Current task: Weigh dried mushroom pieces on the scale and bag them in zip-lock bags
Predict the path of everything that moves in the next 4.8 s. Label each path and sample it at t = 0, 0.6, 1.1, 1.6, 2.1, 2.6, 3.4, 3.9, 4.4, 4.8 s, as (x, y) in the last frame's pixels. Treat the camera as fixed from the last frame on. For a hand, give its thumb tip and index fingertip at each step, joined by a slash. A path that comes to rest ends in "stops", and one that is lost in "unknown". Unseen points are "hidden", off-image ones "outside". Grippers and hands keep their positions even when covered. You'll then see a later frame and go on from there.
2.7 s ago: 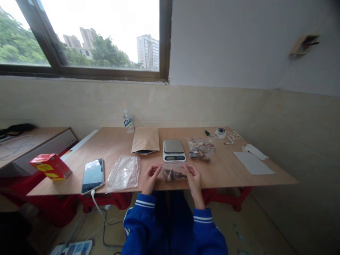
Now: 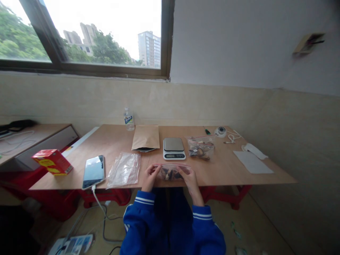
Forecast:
left hand: (161, 167)/(161, 166) (164, 168)/(163, 167) (168, 170)/(168, 169) (169, 170)/(168, 169) (166, 167)/(166, 166) (166, 167)/(166, 170) (168, 169)/(168, 168) (168, 166)/(172, 163) (170, 169)/(173, 166) (166, 168)/(167, 167)

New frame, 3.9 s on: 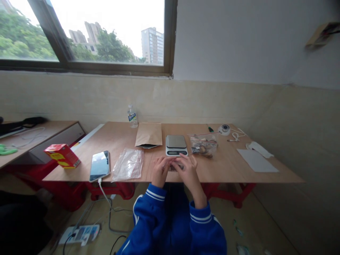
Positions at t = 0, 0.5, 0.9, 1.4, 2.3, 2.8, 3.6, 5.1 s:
zip-lock bag of dried mushrooms: (174, 165) (176, 172) (174, 171) (174, 175) (212, 162) (207, 160) (200, 147) (200, 147)
left hand: (170, 162)/(174, 159) (172, 165)/(176, 162) (169, 164)/(169, 163) (167, 164)/(170, 168) (170, 164)/(175, 164) (166, 162)/(170, 163) (148, 143)/(148, 140) (148, 145)/(149, 142)
right hand: (173, 164)/(174, 163) (180, 162)/(176, 167) (176, 167)/(175, 165) (180, 166)/(179, 168) (225, 165)/(221, 167) (214, 162)/(223, 159) (182, 160)/(177, 157) unknown

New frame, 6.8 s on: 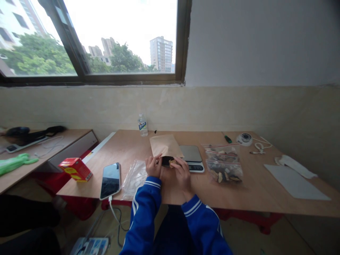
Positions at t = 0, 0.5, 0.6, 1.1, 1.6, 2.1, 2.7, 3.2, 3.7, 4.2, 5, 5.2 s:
handful of dried mushroom pieces: (173, 164) (189, 150) stops
right hand: (175, 168)/(170, 165) (192, 150)/(189, 149) (192, 151)/(188, 150) (201, 156)/(196, 150) (205, 155)/(200, 151) (207, 153)/(204, 150) (195, 163)/(191, 162) (159, 162)/(157, 158) unknown

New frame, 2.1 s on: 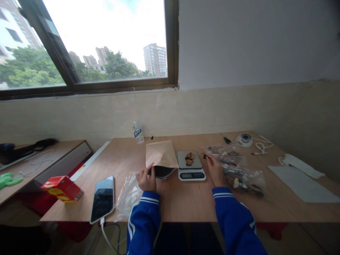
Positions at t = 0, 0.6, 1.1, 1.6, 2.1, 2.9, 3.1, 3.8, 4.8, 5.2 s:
few dried mushroom pieces: hidden hidden hidden hidden hidden (160, 173) (160, 175) (182, 164) stops
left hand: (152, 167)/(152, 164) (152, 166)/(152, 163) (154, 168)/(155, 165) (158, 170)/(159, 168) (156, 169)/(157, 165) (155, 168)/(155, 164) (153, 167)/(153, 164) (154, 167)/(154, 164) stops
right hand: (207, 159)/(204, 155) (196, 171)/(190, 170) (157, 173)/(154, 168) unknown

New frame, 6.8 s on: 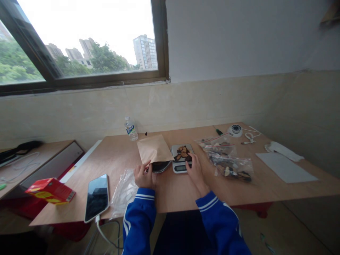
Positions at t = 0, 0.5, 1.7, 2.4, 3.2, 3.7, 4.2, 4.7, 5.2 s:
dark dried mushroom pieces: (189, 159) (189, 155) (190, 152) (190, 152) (190, 152) (190, 152) (190, 152) (190, 152) hidden
dried mushroom slice: hidden hidden hidden hidden hidden hidden hidden (167, 161) (179, 155)
right hand: (188, 161)/(187, 154) (190, 161)/(187, 158) (153, 168)/(152, 168) (177, 165)/(174, 160) (162, 173)/(154, 167) unknown

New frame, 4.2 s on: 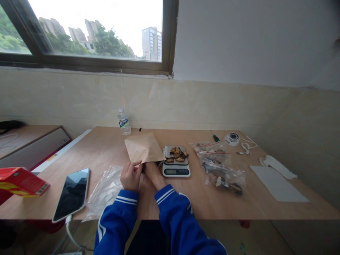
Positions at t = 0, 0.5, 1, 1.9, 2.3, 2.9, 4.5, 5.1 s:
dried mushroom slice: hidden (157, 163) (170, 158) (169, 160) (169, 160) (169, 160) hidden hidden
right hand: (142, 161)/(139, 161) (160, 168)/(155, 164) (171, 156)/(167, 153) unknown

